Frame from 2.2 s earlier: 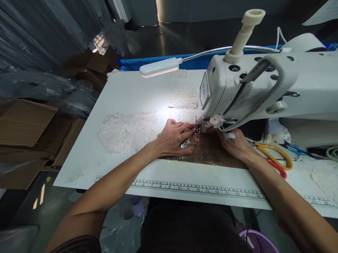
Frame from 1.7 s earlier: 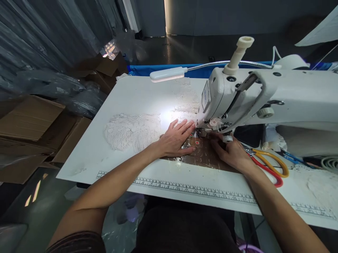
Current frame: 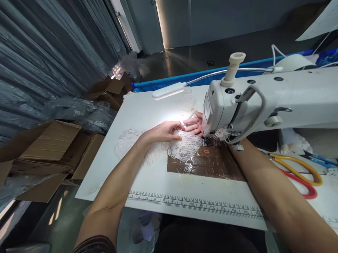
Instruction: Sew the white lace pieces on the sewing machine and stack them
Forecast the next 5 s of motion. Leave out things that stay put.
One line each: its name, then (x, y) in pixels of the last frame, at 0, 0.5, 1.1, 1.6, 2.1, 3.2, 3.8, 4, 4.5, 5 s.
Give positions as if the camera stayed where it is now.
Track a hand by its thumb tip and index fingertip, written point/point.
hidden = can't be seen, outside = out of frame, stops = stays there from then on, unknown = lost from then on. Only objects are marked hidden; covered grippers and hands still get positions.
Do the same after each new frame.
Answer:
white lace piece: (186, 143) (184, 142) (193, 135) (193, 132) stops
white lace piece: hidden hidden hidden (154, 140) (154, 148) (205, 170) (203, 166) (204, 166) (210, 170) (210, 166)
left hand: (183, 138)/(187, 134) (183, 132)/(185, 131) (184, 132)/(185, 131) (157, 138)/(157, 139) (156, 149)/(153, 157) (184, 154)/(185, 143) (194, 144)/(198, 136) (194, 145)/(198, 137) (196, 160)/(196, 160) (203, 167)/(200, 154)

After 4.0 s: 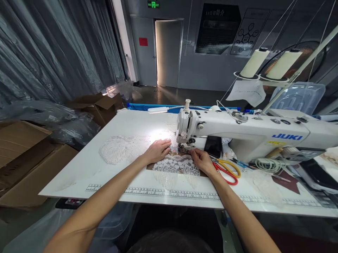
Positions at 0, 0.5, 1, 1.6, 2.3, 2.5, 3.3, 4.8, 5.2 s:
white lace piece: (176, 167) (180, 168) (179, 163) (169, 163) (169, 164) (169, 164) (168, 164) (168, 170) (169, 168)
left hand: (170, 150)/(174, 146) (170, 159)/(170, 160) (174, 159)/(173, 155) (167, 161)/(168, 152) (170, 161)/(165, 151) (169, 161)/(164, 150) (169, 161)/(164, 151) (173, 162)/(175, 161) (174, 165)/(175, 157)
right hand: (190, 151)/(189, 157) (188, 157)/(188, 155) (186, 159)/(185, 154) (182, 164)/(176, 159) (182, 166)/(176, 160) (183, 165)/(175, 158) (183, 171)/(174, 168) (183, 171)/(174, 166) (182, 171)/(174, 165)

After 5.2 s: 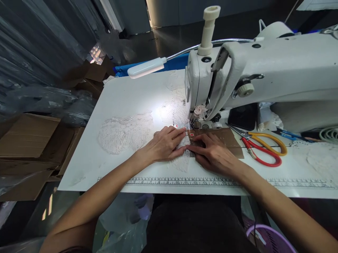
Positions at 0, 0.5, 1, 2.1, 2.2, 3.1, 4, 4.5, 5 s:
white lace piece: (180, 151) (183, 142) (183, 141) (184, 141) (183, 141) (181, 134) (183, 137) (183, 138) (185, 133)
left hand: (187, 149)/(186, 136) (187, 136)/(191, 129) (187, 137)/(193, 128) (188, 139)/(191, 134) (189, 139)/(191, 133) (180, 119)/(182, 115) (188, 141)/(186, 143) (187, 138)/(188, 138) (188, 145)/(190, 145)
right hand: (197, 154)/(186, 147) (199, 146)/(189, 140) (199, 146)/(189, 138) (199, 145)/(189, 138) (199, 145)/(188, 137) (198, 141)/(190, 132) (193, 150)/(190, 141) (197, 149)/(189, 140) (202, 141)/(193, 135)

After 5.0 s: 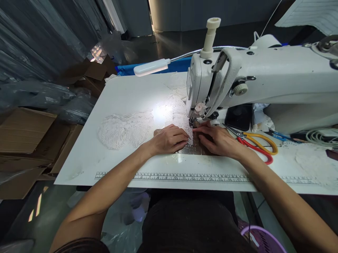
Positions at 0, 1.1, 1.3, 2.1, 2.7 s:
white lace piece: (184, 131) (177, 118) (177, 118) (175, 114) (176, 112)
left hand: (187, 142)/(189, 142) (187, 149)/(187, 143) (187, 148)/(188, 139) (187, 145)/(189, 132) (188, 142)/(189, 128)

